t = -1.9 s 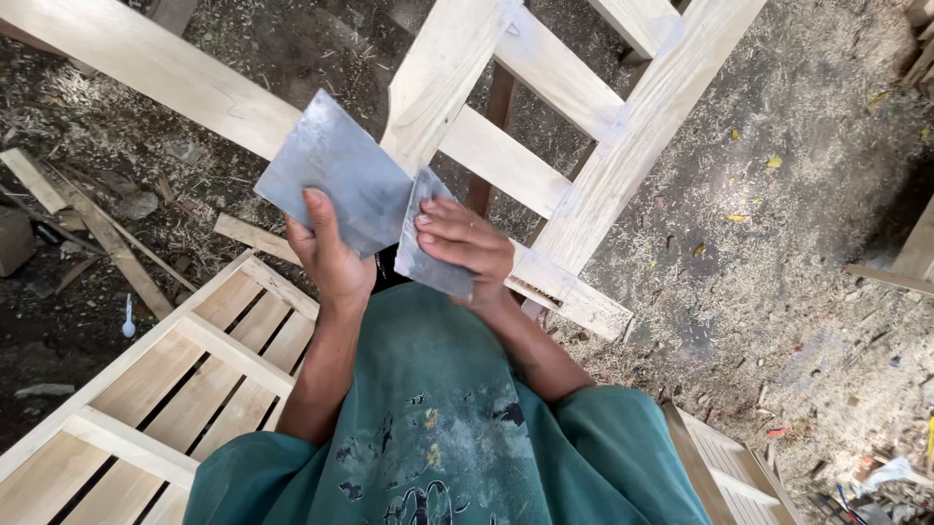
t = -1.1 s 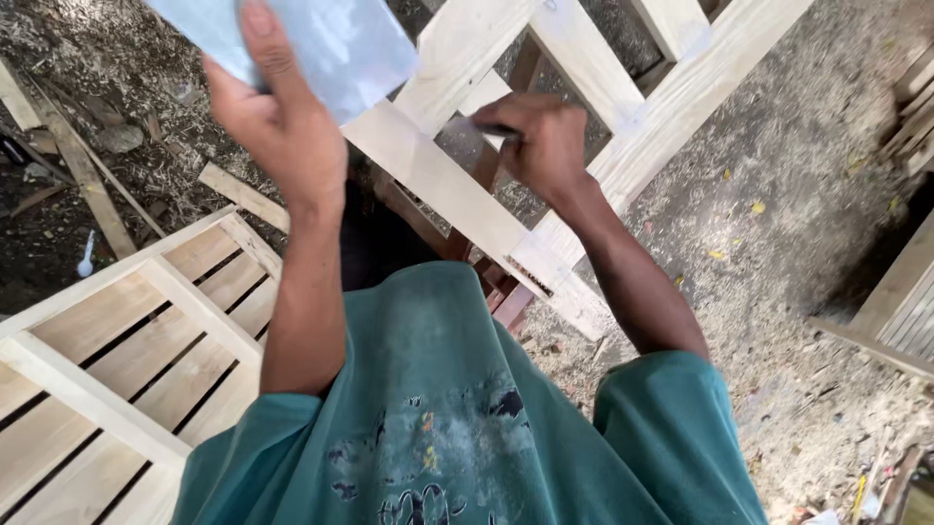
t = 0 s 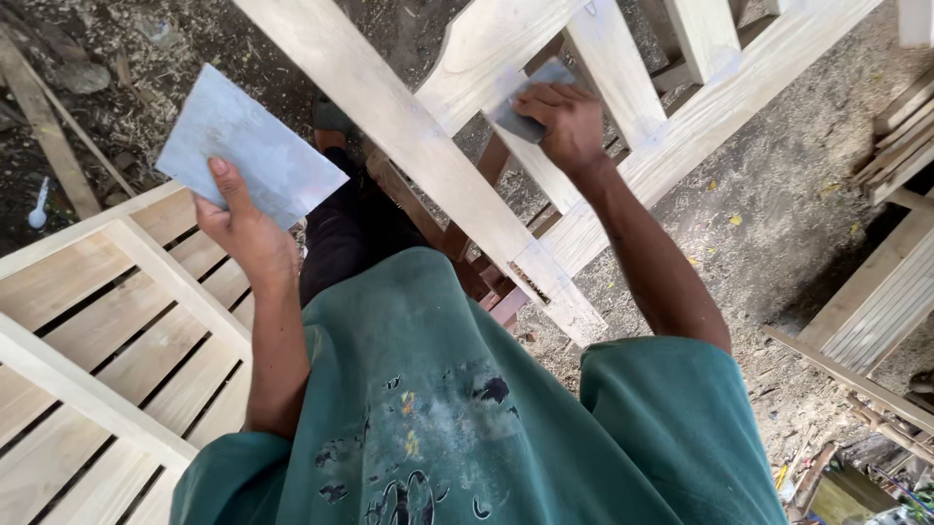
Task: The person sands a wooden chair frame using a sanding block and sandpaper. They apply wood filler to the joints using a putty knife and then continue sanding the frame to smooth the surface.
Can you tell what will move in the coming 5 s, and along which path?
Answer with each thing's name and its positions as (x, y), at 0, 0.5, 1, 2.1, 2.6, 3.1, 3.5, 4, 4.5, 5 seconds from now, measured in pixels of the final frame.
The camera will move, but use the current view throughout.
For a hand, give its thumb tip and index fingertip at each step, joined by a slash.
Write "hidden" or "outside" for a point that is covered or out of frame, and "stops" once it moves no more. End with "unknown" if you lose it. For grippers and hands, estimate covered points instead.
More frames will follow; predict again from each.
large metal scraper plate: (248, 149) (249, 171) (282, 179) (391, 123) (221, 121) (257, 150) (272, 136) (346, 89) (480, 166) (540, 185)
small metal scraper plate: (528, 102) (511, 90) (522, 92) (528, 182) (524, 86) (544, 128) (509, 84) (478, 201) (467, 281) (442, 293)
left hand: (211, 169)/(216, 143) (221, 181)/(224, 157) (252, 185)/(252, 159) (376, 153)/(379, 152) (190, 150)/(188, 120) (225, 161)/(228, 137) (237, 142)/(246, 118) (301, 80)/(322, 61) (448, 147)/(465, 126) (528, 173)/(532, 150)
right hand: (522, 102)/(515, 104) (506, 104)/(492, 93) (523, 106)/(515, 100) (513, 184)/(511, 180) (519, 93)/(508, 85) (553, 130)/(533, 126) (512, 90)/(498, 82) (476, 194)/(468, 183) (468, 283)/(488, 261) (451, 308)/(453, 291)

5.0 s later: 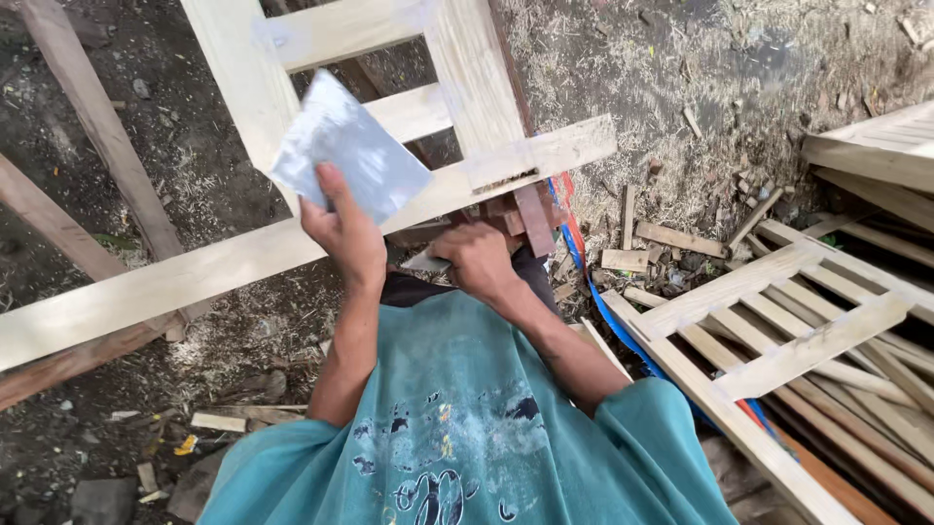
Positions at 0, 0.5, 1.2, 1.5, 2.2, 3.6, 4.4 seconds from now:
large metal scraper plate: (347, 152) (453, 172) (701, 82) outside outside outside outside
small metal scraper plate: (429, 260) (654, 191) (775, 132) (770, 5) outside hidden outside
left hand: (320, 165)/(321, 146) (441, 176)/(421, 167) (693, 68)/(681, 80) outside outside outside outside
right hand: (448, 258)/(431, 251) (666, 198)/(652, 187) (784, 141)/(779, 130) (784, 11)/outside outside unknown

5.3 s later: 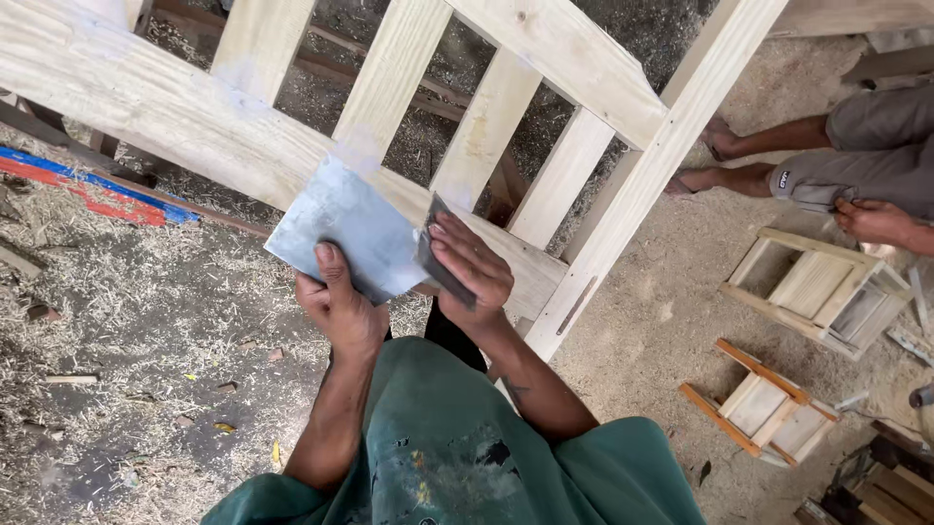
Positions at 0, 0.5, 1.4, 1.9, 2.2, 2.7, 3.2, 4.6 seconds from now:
large metal scraper plate: (347, 233) (310, 214) (244, 301) (257, 284) (263, 273) (289, 281) (348, 226) (404, 216)
small metal scraper plate: (442, 251) (407, 254) (604, 126) (594, 124) (630, 130) (663, 139) (666, 114) (671, 179)
left hand: (327, 249)/(333, 237) (290, 243)/(308, 244) (218, 306)/(229, 307) (229, 290)/(235, 285) (235, 281)/(244, 280) (265, 277)/(269, 277) (330, 240)/(330, 227) (388, 234)/(389, 239)
right hand: (434, 248)/(432, 238) (386, 297)/(392, 256) (613, 141)/(612, 110) (612, 148)/(603, 120) (647, 150)/(636, 127) (662, 149)/(665, 121) (681, 143)/(671, 121) (677, 193)/(664, 171)

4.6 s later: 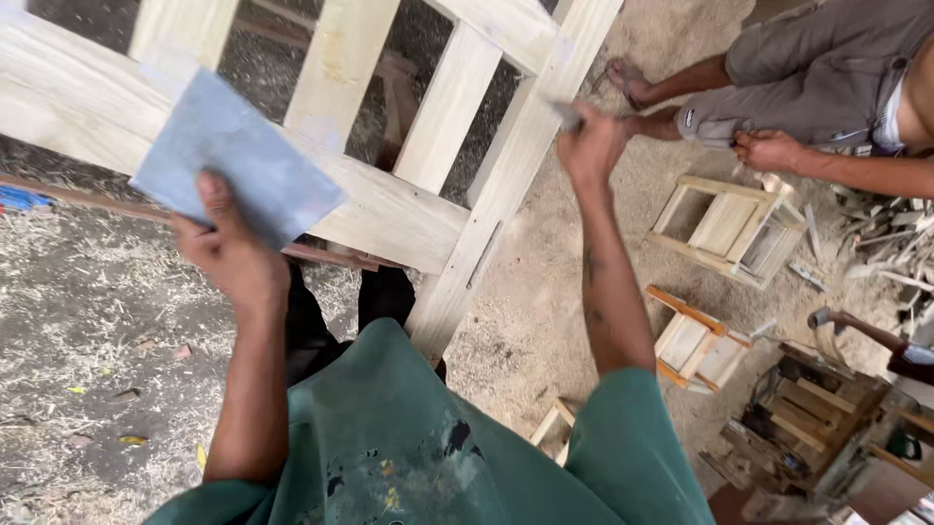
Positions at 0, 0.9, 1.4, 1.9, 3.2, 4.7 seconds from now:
large metal scraper plate: (235, 160) (224, 210) (219, 311) (285, 376) (336, 423) (533, 240)
small metal scraper plate: (565, 115) (542, 89) (554, 91) (470, 316) hidden (626, 246)
left hand: (208, 182)/(224, 193) (193, 221)/(207, 224) (193, 321)/(196, 311) (260, 397)/(257, 369) (328, 455)/(322, 434) (536, 273)/(512, 248)
right hand: (572, 131)/(557, 107) (546, 121)/(540, 82) (568, 110)/(558, 90) (467, 309)/(451, 301) (490, 187)/(468, 192) (618, 251)/(625, 248)

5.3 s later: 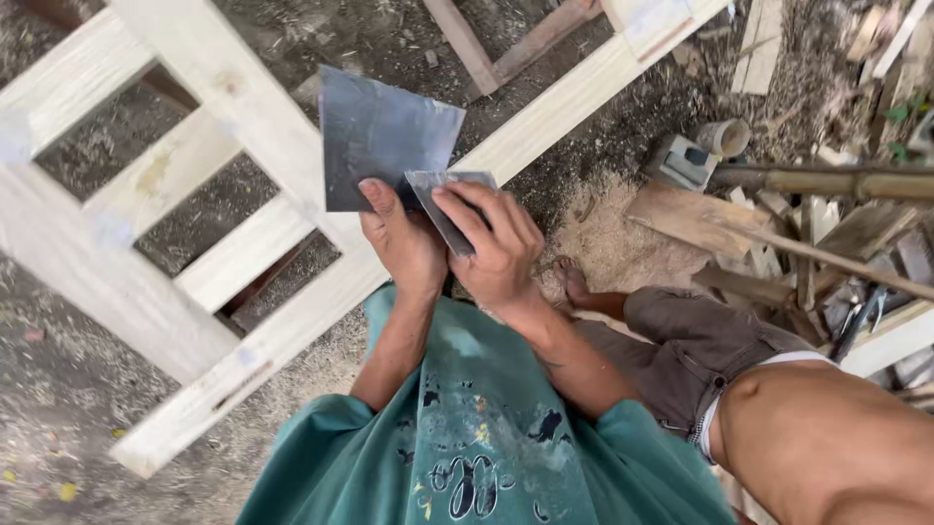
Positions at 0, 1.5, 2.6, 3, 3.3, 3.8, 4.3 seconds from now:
large metal scraper plate: (385, 140) outside outside outside outside outside outside
small metal scraper plate: (450, 207) outside outside outside outside outside outside
left hand: (368, 188)/(395, 163) outside outside outside outside outside outside
right hand: (460, 216)/(449, 189) outside outside outside outside outside outside

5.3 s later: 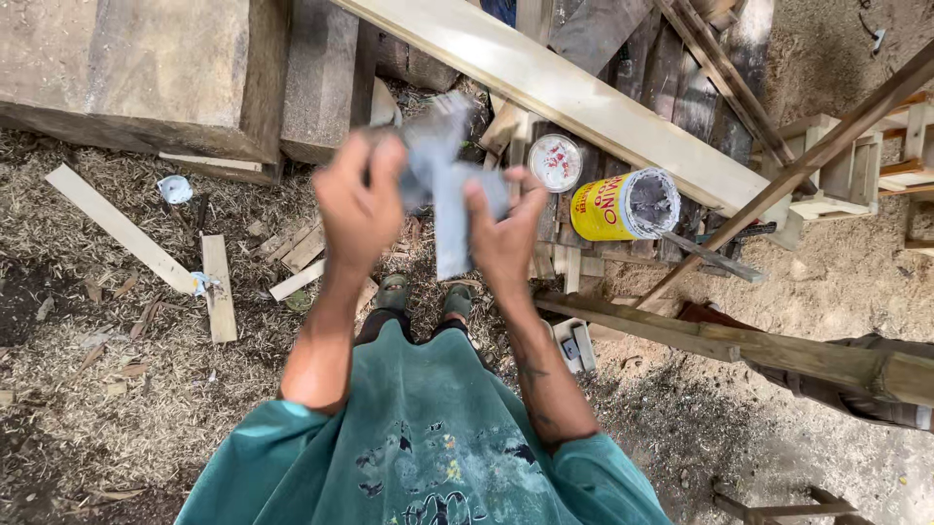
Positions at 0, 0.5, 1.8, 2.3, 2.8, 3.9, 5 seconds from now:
large metal scraper plate: (423, 149) (391, 180) (468, 242) (455, 249) (348, 174) (398, 239) (486, 282)
small metal scraper plate: (467, 216) (522, 198) (556, 128) (540, 152) (496, 257) (504, 246) (537, 236)
left hand: (395, 141)/(395, 142) (368, 154)/(372, 149) (449, 253)/(457, 232) (429, 254)/(442, 233) (369, 198)/(385, 188) (395, 254)/(419, 247) (469, 257)/(472, 256)
right hand: (483, 186)/(517, 172) (516, 245)/(515, 247) (603, 73)/(590, 86) (563, 107)/(578, 121) (498, 245)/(511, 231) (516, 238)/(518, 234) (536, 275)/(533, 273)

